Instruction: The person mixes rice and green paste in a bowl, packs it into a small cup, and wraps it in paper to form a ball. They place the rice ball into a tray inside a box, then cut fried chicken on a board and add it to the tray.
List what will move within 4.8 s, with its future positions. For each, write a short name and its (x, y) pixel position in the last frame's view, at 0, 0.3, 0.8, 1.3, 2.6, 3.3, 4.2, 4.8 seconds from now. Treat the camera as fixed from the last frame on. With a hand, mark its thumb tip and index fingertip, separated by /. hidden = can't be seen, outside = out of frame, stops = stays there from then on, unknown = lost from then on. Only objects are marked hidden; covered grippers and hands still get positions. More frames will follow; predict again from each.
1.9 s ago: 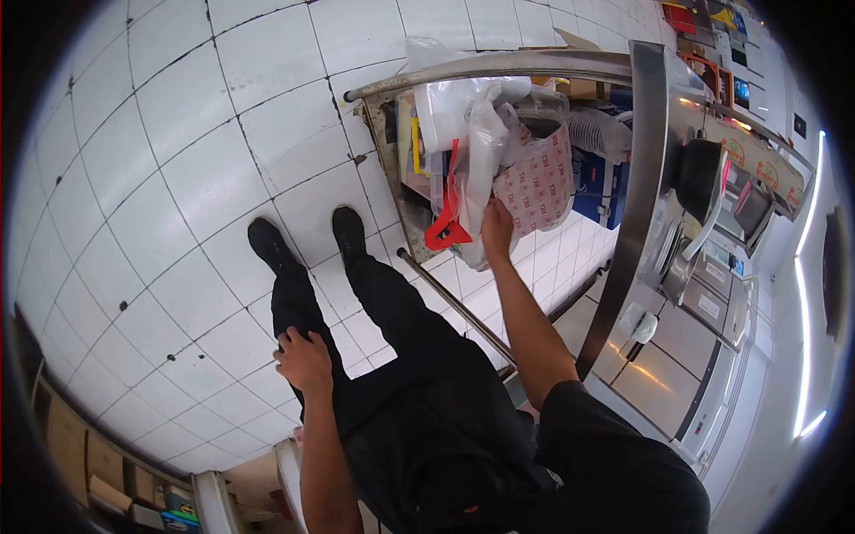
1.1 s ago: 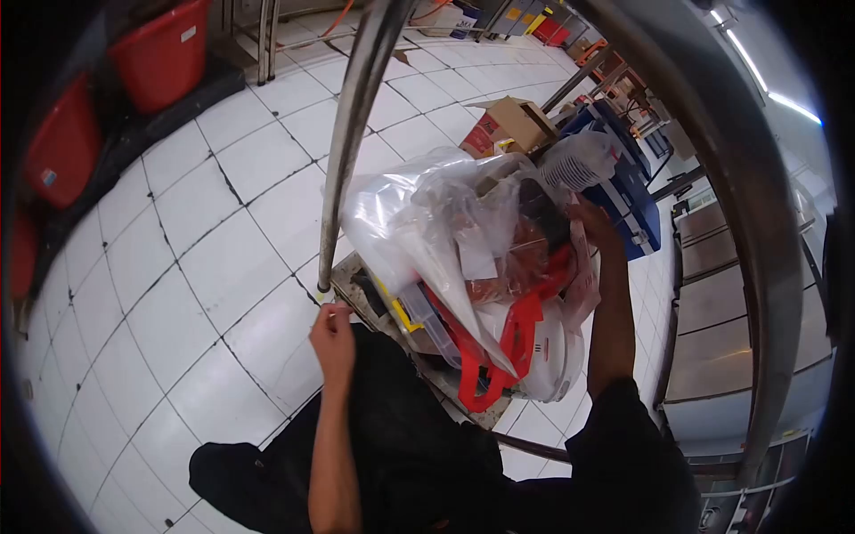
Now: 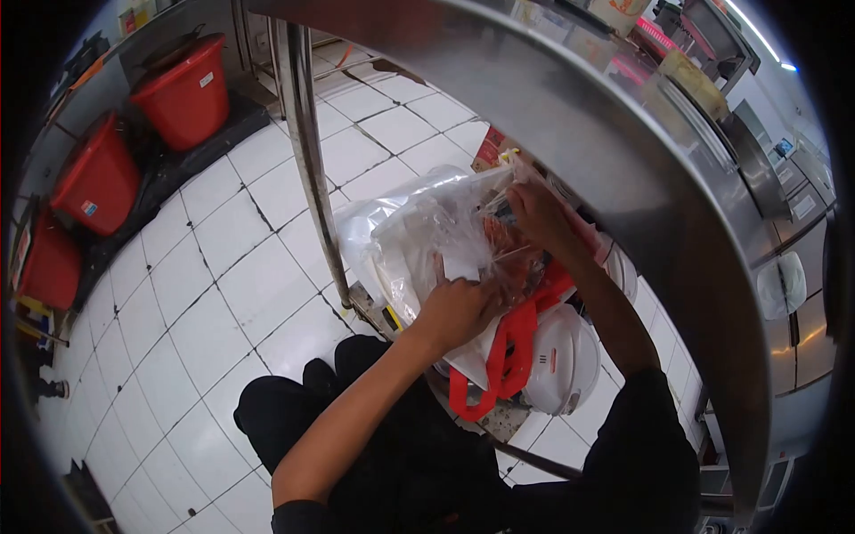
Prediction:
clear bag of orange sauce packets: (500, 251) (503, 253) (501, 264) (495, 277) (475, 272) (473, 270) (452, 277) (456, 285)
plastic-wrapped stack of black trays: (508, 207) (536, 225) (531, 225) (534, 240) (528, 211) (518, 213) (533, 199) (533, 199)
left hand: (495, 308)/(491, 297) (502, 308)/(512, 280) (498, 306)/(510, 289) (514, 311)/(520, 305) (505, 327)/(517, 302) (501, 326)/(508, 301) (497, 312)/(509, 291) (489, 308)/(492, 307)
right hand: (521, 199)/(529, 173) (522, 188)/(524, 169) (533, 205)/(529, 186) (543, 229)/(569, 186) (539, 249)/(539, 198) (523, 218)/(529, 223) (508, 274)/(516, 255) (535, 259)/(539, 250)

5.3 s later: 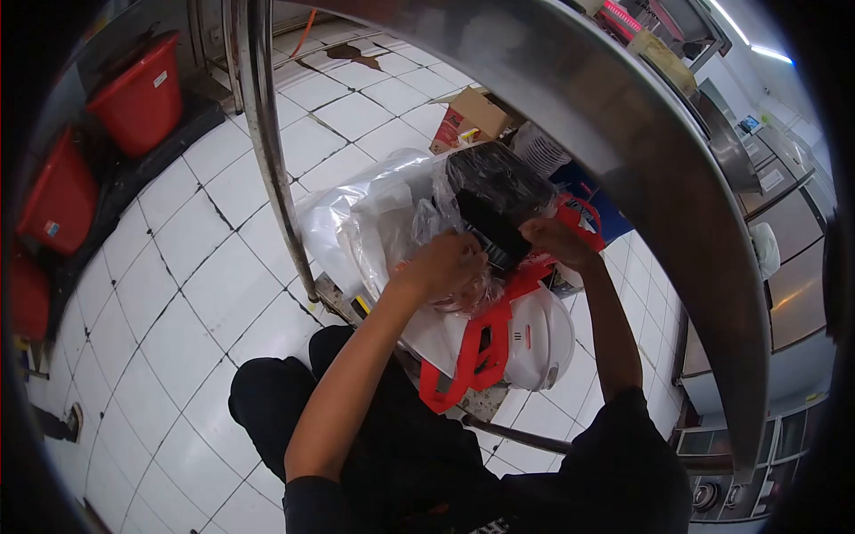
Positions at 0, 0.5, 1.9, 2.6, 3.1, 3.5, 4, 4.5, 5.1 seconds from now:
black compartment tray: (492, 230) (492, 224) (582, 166) outside (706, 91) stops
bundle of white plastic bags: (363, 227) (363, 227) (363, 227) (369, 232) (373, 236) (379, 229) (389, 224) (391, 217) (402, 166)
left hand: (481, 266)/(474, 251) (511, 282)/(516, 238) (468, 281)/(464, 261) (391, 317)/(378, 310) (399, 314)/(384, 292) (440, 312)/(412, 292) (397, 319)/(377, 311) (355, 249)/(347, 257) (430, 168)/(392, 167)
right hand: (525, 235)/(521, 235) (526, 232)/(524, 236) (636, 190)/(643, 169) unknown

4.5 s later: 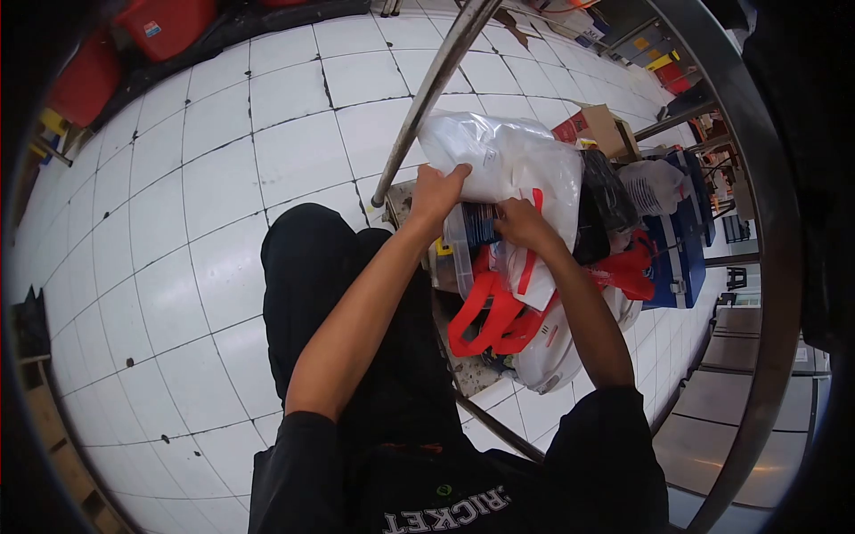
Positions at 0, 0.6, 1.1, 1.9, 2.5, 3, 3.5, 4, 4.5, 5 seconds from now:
bundle of white plastic bags: (505, 163) (541, 128) (533, 166) hidden hidden hidden hidden hidden hidden hidden
blue and orange cardboard box: hidden (508, 232) (360, 291) hidden hidden hidden hidden hidden hidden hidden
left hand: (469, 167)/(452, 173) (577, 137)/(539, 121) (524, 189)/(519, 185) unknown
right hand: (495, 224)/(499, 217) (520, 239)/(534, 246) (363, 391)/(369, 374) unknown

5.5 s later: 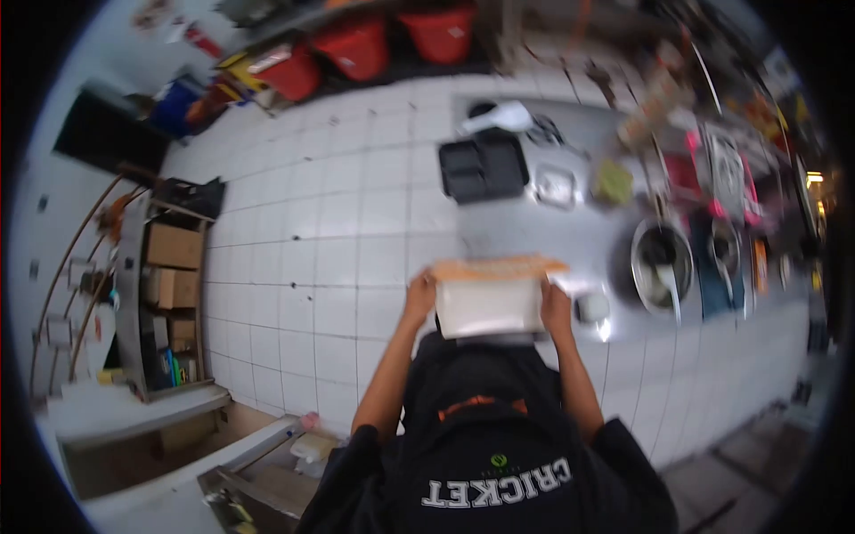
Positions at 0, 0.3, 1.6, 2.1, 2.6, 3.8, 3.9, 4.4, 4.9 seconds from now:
black compartment tray: (484, 167) (484, 167) (691, 293) (485, 262) (495, 291) (507, 319) (506, 317) (509, 285) (503, 283)
blue and orange cardboard box: (492, 296) (493, 262) (495, 281) (534, 294) (542, 282) (539, 277) (538, 276) (519, 249) (511, 253)
left hand: (435, 271)/(435, 267) (456, 310)/(459, 282) (451, 311)/(455, 281) (454, 294)/(457, 275) (458, 310)/(466, 279) (464, 300)/(468, 286) (466, 305)/(467, 284) (471, 298)/(459, 280) (455, 315)/(452, 294)
right hand: (545, 288)/(543, 291) (549, 273)/(550, 285) (682, 243)/(680, 224) (523, 245)/(508, 228) (526, 248)/(520, 234) (507, 277)/(502, 266) (504, 277)/(499, 264) (498, 331)/(499, 316) (498, 324)/(501, 314)

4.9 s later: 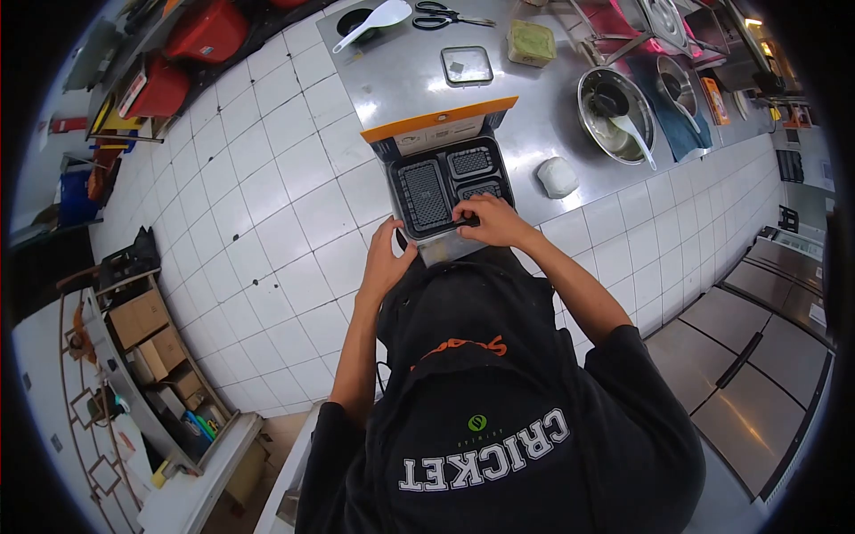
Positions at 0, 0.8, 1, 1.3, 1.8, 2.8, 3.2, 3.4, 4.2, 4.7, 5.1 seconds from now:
black compartment tray: (449, 187) (455, 182) (457, 179) (456, 181) (457, 181) (453, 183) (453, 183) (452, 186) (438, 191) (460, 210) (545, 267)
blue and orange cardboard box: (444, 152) (445, 151) (444, 148) (443, 148) (442, 149) (442, 153) (442, 153) (439, 152) (432, 151) (454, 173) (545, 236)
paper-wrapped rice ball: (556, 176) (556, 176) (556, 176) (556, 176) (556, 176) (556, 176) (552, 174) (545, 178) (426, 212) (429, 233) (510, 284)
left hand: (412, 243)/(399, 222) (453, 215)/(464, 182) stops
right hand: (461, 233)/(460, 221) (472, 236)/(486, 188) (492, 225)/(519, 184) (512, 210)/(516, 187) (520, 194)/(520, 186) (509, 182)/(512, 171) (542, 189)/(552, 155) (536, 187)/(543, 157) (464, 202)/(458, 171) (504, 212)/(507, 206) (560, 267)/(559, 257)

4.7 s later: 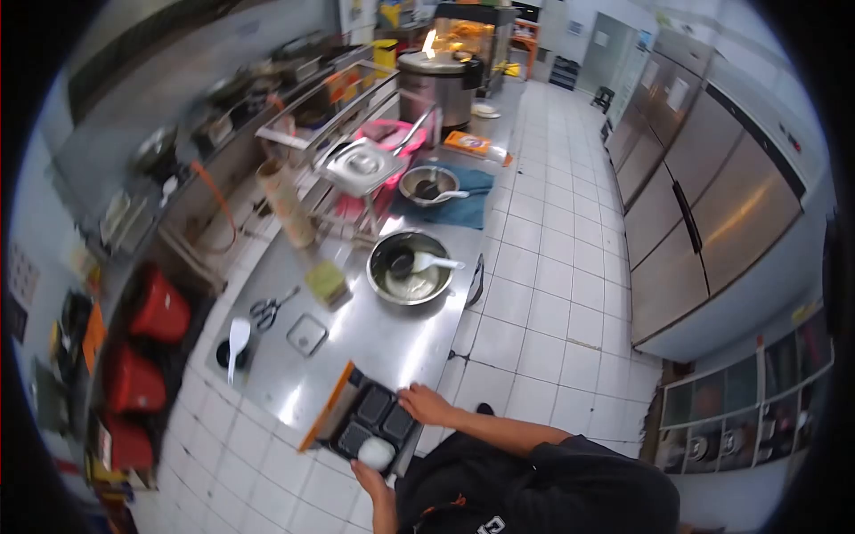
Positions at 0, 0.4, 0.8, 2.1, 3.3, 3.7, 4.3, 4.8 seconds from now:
black compartment tray: (374, 427) (457, 407) (546, 299) (578, 120) (542, 67) (528, 57) (518, 54) hidden
blue and orange cardboard box: (347, 411) (460, 384) (560, 258) (579, 96) (541, 53) (527, 44) (519, 41) (519, 41)
paper-wrapped rice ball: (375, 454) (448, 438) (534, 321) (574, 125) (540, 70) (526, 59) (520, 57) hidden
left hand: (352, 461)/(355, 458) (424, 396)/(426, 394) (507, 293)/(504, 300) (564, 117)/(568, 126) (532, 66)/(533, 70) (518, 60)/(518, 65) (527, 66)/(527, 69) (554, 82)/(553, 83)
right hand: (402, 402)/(402, 396) (471, 393)/(467, 387) (568, 293)/(562, 292) (600, 131)/(597, 137) (559, 70)/(557, 75) (534, 57)/(534, 61) (528, 64)/(528, 66) (499, 61)/(495, 58)

